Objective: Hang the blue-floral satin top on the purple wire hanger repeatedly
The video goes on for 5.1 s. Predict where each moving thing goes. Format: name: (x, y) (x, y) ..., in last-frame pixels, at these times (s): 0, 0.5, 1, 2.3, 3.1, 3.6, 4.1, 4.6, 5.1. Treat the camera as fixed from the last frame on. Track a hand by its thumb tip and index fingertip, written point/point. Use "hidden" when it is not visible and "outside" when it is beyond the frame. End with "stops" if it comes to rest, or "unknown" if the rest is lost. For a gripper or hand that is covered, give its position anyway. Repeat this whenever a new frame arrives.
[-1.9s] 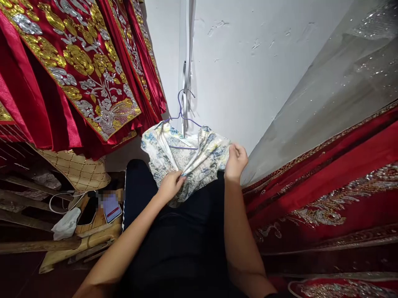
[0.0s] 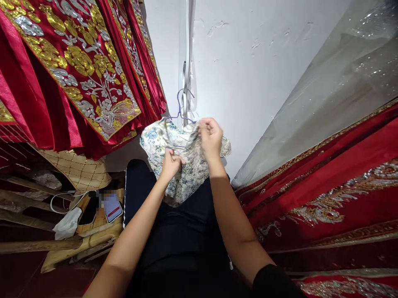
blue-floral satin top: (183, 161) (196, 165) (169, 182) (183, 175) (176, 171) (181, 166) (183, 162) (185, 150) (145, 203)
purple wire hanger: (182, 123) (191, 129) (181, 129) (181, 129) (189, 126) (182, 124) (179, 124) (158, 112) (156, 147)
left hand: (181, 159)/(173, 154) (167, 135)/(160, 124) unknown
right hand: (201, 123)/(198, 127) (249, 157)/(243, 159) (199, 164)/(199, 164) (196, 151)/(192, 144) (199, 152)/(195, 147) (225, 146)/(222, 147) (223, 149)/(211, 139) (231, 113)/(206, 113) (181, 161)/(186, 133)

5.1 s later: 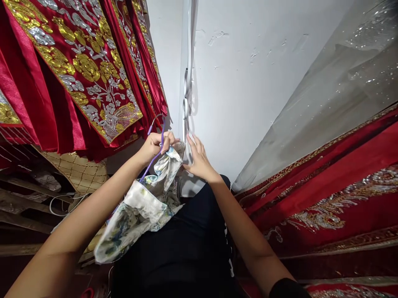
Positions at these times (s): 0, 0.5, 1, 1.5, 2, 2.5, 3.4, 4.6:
blue-floral satin top: (146, 205) (174, 158) (177, 164) (182, 167) (172, 163) (173, 163) (183, 162) (183, 166)
purple wire hanger: (159, 151) (196, 119) (184, 130) stops
left hand: (175, 145)/(160, 153) (142, 137)/(157, 143) (159, 168)/(159, 166) (161, 180)/(159, 176) (167, 186)/(166, 178) (167, 188)/(166, 179) (180, 190)/(179, 192) (150, 154)/(149, 161)
right hand: (181, 164)/(187, 137) (209, 151)/(222, 133) (211, 157)/(218, 134) (230, 167)/(229, 162) (178, 173)/(179, 183) (178, 181)/(180, 184) (187, 154)/(184, 159) (179, 164)/(178, 171)

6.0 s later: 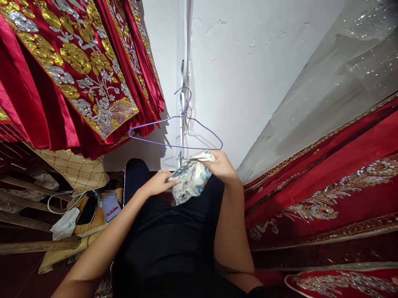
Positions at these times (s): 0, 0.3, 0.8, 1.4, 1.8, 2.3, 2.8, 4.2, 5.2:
blue-floral satin top: (190, 178) (172, 173) (176, 173) (169, 170) (181, 165) (185, 163) (184, 161) (181, 156) (185, 160)
purple wire hanger: (178, 129) (178, 129) (178, 129) (178, 129) (183, 126) (182, 125) (179, 125) (172, 112) (175, 125)
left hand: (178, 180)/(173, 185) (150, 171)/(143, 176) (155, 147)/(155, 148) (152, 144)/(154, 145) (155, 132)/(160, 131) (146, 126)/(147, 127) (144, 127)/(146, 131) (149, 124)/(150, 115) (180, 176)/(180, 181)
right hand: (199, 161)/(197, 159) (189, 143)/(186, 143) (203, 151)/(202, 152) (192, 157)/(193, 159) (216, 146)/(239, 129) (220, 141)/(222, 149) (223, 138)/(217, 139) (220, 113)/(217, 118) (214, 163)/(219, 160)

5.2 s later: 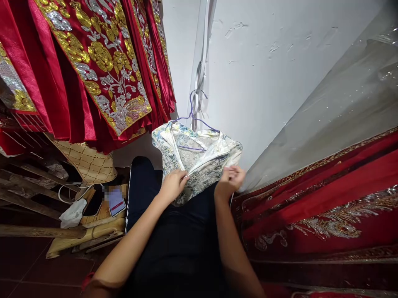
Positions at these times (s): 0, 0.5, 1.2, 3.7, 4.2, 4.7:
blue-floral satin top: (195, 161) (187, 158) (190, 161) (177, 184) (191, 182) (191, 174)
left hand: (189, 177)/(188, 182) (193, 162)/(182, 160) (194, 135)/(189, 134) (156, 158)/(160, 162) (196, 177)/(200, 166) (170, 177)/(163, 180)

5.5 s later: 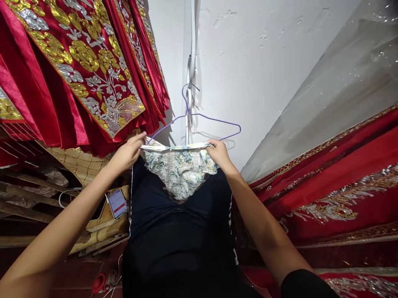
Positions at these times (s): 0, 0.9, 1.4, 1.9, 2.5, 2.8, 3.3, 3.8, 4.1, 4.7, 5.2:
blue-floral satin top: (180, 170) (195, 162) (194, 159) (191, 155) (176, 193) (152, 204) (182, 154) (178, 157) (176, 158) (185, 156) (184, 155)
purple wire hanger: (192, 127) (191, 123) (186, 122) (184, 117) (161, 136) (183, 145) (187, 114) (190, 123) stops
left hand: (142, 151)/(145, 152) (156, 129)/(160, 129) (152, 121)/(152, 122) (150, 122)/(151, 129) (176, 128)/(179, 136) (196, 141)/(199, 133) (166, 154)/(164, 149) (170, 170)/(172, 167) (164, 174)/(155, 169) (187, 180)/(185, 175) (189, 178)/(188, 177)
right hand: (207, 148)/(202, 148) (231, 138)/(230, 137) (229, 130)/(223, 138) (248, 121)/(228, 121) (189, 158)/(189, 137) (187, 155)/(191, 131) (208, 138)/(212, 113) (185, 165)/(184, 177) (186, 171)/(186, 181) stops

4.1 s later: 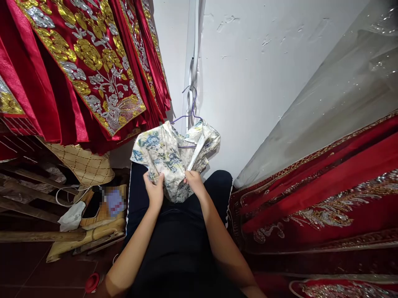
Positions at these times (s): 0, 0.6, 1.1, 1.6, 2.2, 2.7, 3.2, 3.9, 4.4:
blue-floral satin top: (175, 159) (185, 157) (184, 156) (185, 157) (183, 156) (187, 161) (184, 152) (196, 165) (187, 183)
left hand: (163, 174)/(154, 169) (185, 181)/(184, 176) (187, 179)/(187, 178) (186, 180)/(187, 182) (184, 181)/(185, 185) (189, 132)/(190, 130) (140, 117)/(143, 121) (174, 154)/(177, 156) (189, 160)/(190, 163)
right hand: (184, 172)/(185, 182) (186, 172)/(186, 180) (186, 172)/(187, 180) (188, 177)/(190, 185) (195, 124)/(194, 132) (195, 131)/(192, 140) (194, 150)/(193, 157) (208, 151)/(203, 151) (194, 151)/(183, 165)

